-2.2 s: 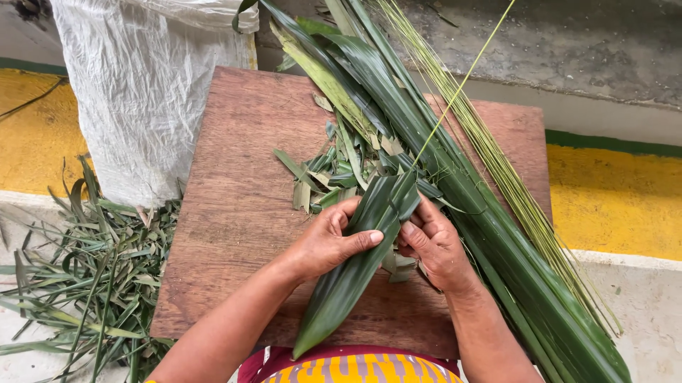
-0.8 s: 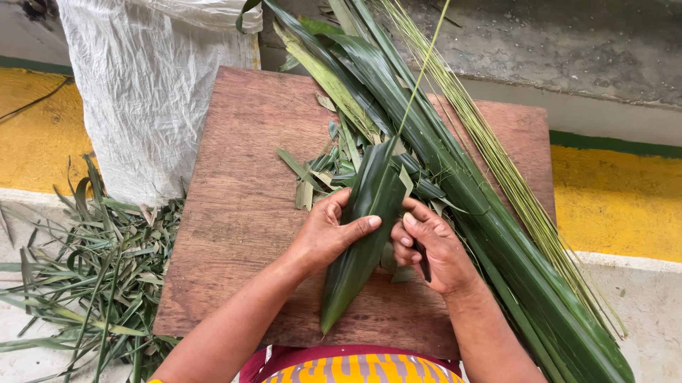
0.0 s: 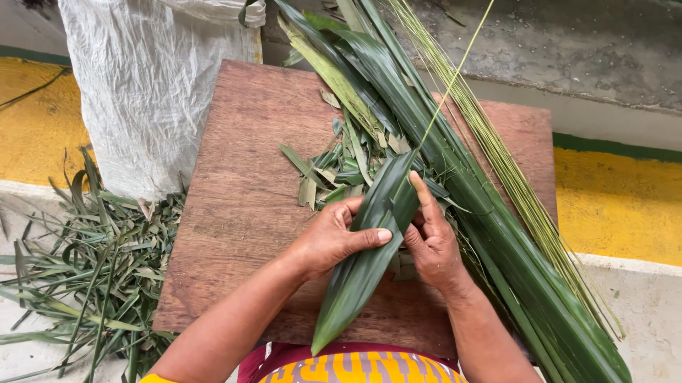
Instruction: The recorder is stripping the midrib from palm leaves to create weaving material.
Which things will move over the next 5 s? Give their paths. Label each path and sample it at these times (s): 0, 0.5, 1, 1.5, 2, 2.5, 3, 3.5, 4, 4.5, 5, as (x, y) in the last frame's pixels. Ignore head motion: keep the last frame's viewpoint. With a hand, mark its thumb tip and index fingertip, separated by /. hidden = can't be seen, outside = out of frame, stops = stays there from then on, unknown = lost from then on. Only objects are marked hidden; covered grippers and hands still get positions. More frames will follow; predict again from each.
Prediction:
green palm leaflet with exposed midrib: (384, 204) (385, 205) (393, 190) (386, 197) (379, 209) (386, 239) (387, 222) (376, 219) (388, 210) (381, 198) (382, 217)
small black knife: hidden hidden (410, 255) (423, 249) (421, 255) (427, 229) (433, 200) (474, 198) (449, 204) (420, 258) (434, 232)
left hand: (385, 234)/(389, 215) (385, 233)/(382, 206) (356, 226)/(378, 184) (378, 215)/(357, 170) (382, 231)/(383, 227) (387, 256)/(389, 254) (391, 243)/(391, 237) (384, 241)/(385, 236) (386, 236)/(388, 228) (385, 223)/(387, 214) (388, 244)/(387, 243)
right hand: (399, 225)/(413, 176) (438, 198)/(457, 163) (398, 215)/(389, 212) (416, 205)/(415, 217) (408, 217)/(391, 206) (414, 212)/(407, 185) (427, 213)/(417, 178) (457, 191)/(447, 188) (425, 203)/(419, 195) (404, 216)/(384, 209) (427, 202)/(430, 176)

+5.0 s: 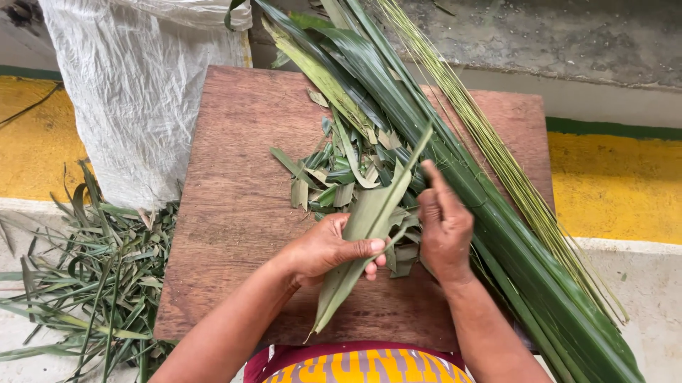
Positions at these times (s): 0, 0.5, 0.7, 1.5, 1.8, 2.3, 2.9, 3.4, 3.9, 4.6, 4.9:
green palm leaflet with exposed midrib: (373, 215) (377, 213) (364, 199) (287, 149) (348, 179) (375, 185) (380, 190) (388, 196) (381, 242) (375, 184) (362, 178)
small black knife: (426, 228) (440, 199) (451, 192) (490, 198) hidden hidden hidden (455, 193) (433, 225) (426, 216) (413, 216)
left hand: (380, 242)/(379, 241) (380, 236)/(379, 235) (373, 225)/(372, 225) (309, 163)/(307, 165) (363, 200)/(357, 189) (372, 212)/(376, 209) (375, 224)/(378, 223) (379, 230)/(378, 238) (381, 235)/(400, 255) (379, 218)/(375, 204) (354, 195)/(362, 190)
right hand: (418, 199)/(420, 172) (416, 190)/(416, 191) (428, 183)/(431, 186) (483, 177)/(474, 187) (405, 211)/(389, 185) (400, 213)/(383, 189) (398, 214)/(399, 185) (441, 189)/(461, 158) (415, 225)/(402, 212) (443, 189)/(412, 181) (413, 203)/(396, 182)

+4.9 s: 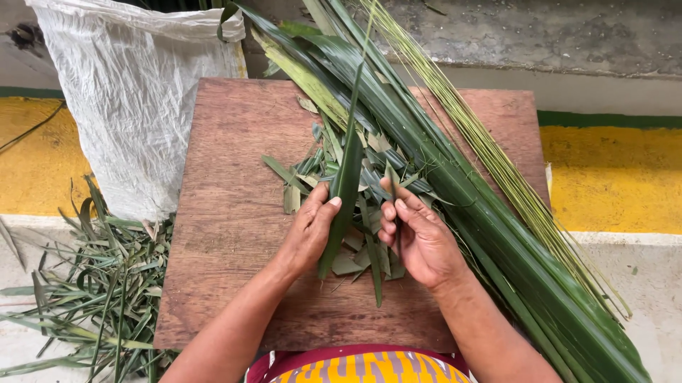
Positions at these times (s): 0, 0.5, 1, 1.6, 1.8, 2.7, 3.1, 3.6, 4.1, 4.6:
green palm leaflet with exposed midrib: (346, 181) (363, 182) (374, 196) (363, 214) (356, 207) (373, 210) (377, 219) (388, 229) (373, 199) (368, 215)
small black knife: (397, 216) (388, 221) (419, 198) (456, 169) (440, 177) (373, 209) (394, 196) (451, 168) (369, 202) (380, 200)
left hand: (338, 199)/(347, 193) (348, 204)/(357, 201) (356, 216)/(366, 214) (360, 226)/(362, 226) (352, 217)/(360, 216) (364, 222)/(367, 226) (367, 230)/(366, 239) (376, 247)/(367, 255) (352, 226)/(350, 220) (351, 214)/(359, 210)
right hand: (397, 203)/(379, 183) (398, 203)/(371, 194) (379, 217)/(367, 199) (443, 182)/(448, 160) (424, 190)/(430, 167) (382, 219)/(375, 192) (397, 210)/(390, 194) (449, 180)/(442, 167) (372, 217)/(373, 187) (387, 209)/(377, 194)

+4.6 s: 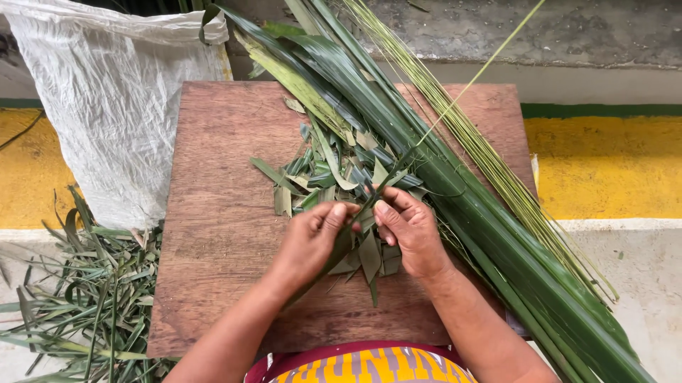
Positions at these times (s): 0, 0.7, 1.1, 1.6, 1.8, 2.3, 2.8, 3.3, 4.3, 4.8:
green palm leaflet with exposed midrib: (362, 211) (357, 207) (368, 217) (375, 219) (378, 226) (367, 216) (384, 235) (368, 215) (385, 240) (370, 225)
small black knife: (374, 196) (355, 211) (370, 194) (409, 184) (448, 170) (372, 198) (453, 154) (362, 212) (435, 170) (385, 203)
left hand: (345, 210)/(353, 206) (354, 218)/(359, 223) (360, 226)/(357, 241) (365, 239)/(351, 254) (364, 239)/(353, 260) (358, 228)/(354, 248) (370, 246)/(357, 267) (355, 222)/(351, 239) (372, 247)/(364, 268) (358, 228)/(352, 248)
right hand: (381, 204)/(371, 190) (361, 221)/(353, 196) (378, 211)/(370, 192) (414, 185)/(403, 169) (448, 167)/(439, 152) (381, 213)/(374, 195) (449, 169)/(443, 161) (374, 224)/(363, 199) (435, 183)/(427, 170) (400, 206)/(385, 182)

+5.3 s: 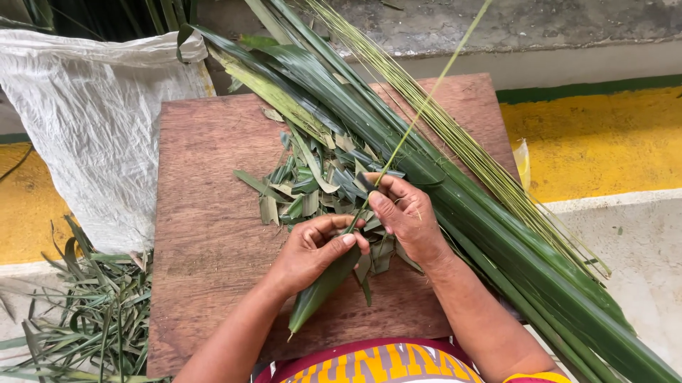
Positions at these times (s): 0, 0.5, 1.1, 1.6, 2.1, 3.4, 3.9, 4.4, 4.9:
green palm leaflet with exposed midrib: (350, 230) (359, 251) (354, 217) (337, 238) (354, 224) (345, 208) (347, 218) (355, 223) (357, 242)
small black knife: (369, 188) (429, 149) (356, 192) (358, 192) (360, 192) (354, 193) (359, 196) (424, 152) (383, 206)
left hand: (352, 237)/(361, 224) (360, 254)/(370, 240) (351, 235)/(353, 215) (344, 231)/(347, 214) (345, 234)/(351, 232) (337, 236)/(335, 223) (347, 239)/(340, 233) (351, 242)/(346, 236) (356, 260)/(357, 254)
right hand: (373, 195)/(364, 180) (421, 166)/(412, 158) (369, 204)/(360, 184) (408, 175)/(391, 159) (373, 203)/(360, 183) (364, 206)/(355, 189) (367, 208)/(358, 185) (411, 174)/(403, 156) (367, 214)/(359, 224)

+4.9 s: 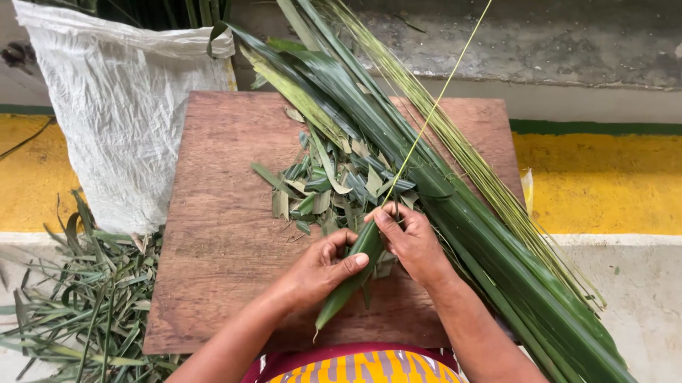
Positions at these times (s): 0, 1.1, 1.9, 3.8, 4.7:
green palm leaflet with exposed midrib: (368, 240) (356, 248) (360, 277) (353, 273) (344, 241)
small black knife: (396, 209) (396, 257) (382, 262) (390, 257) (379, 271)
left hand: (366, 257)/(366, 252) (343, 253)/(354, 256) (347, 288)/(355, 281) unknown
right hand: (381, 214)/(371, 223) (404, 260)/(402, 223) (384, 277)/(379, 236) (373, 260)/(367, 260) (391, 245)/(364, 233)

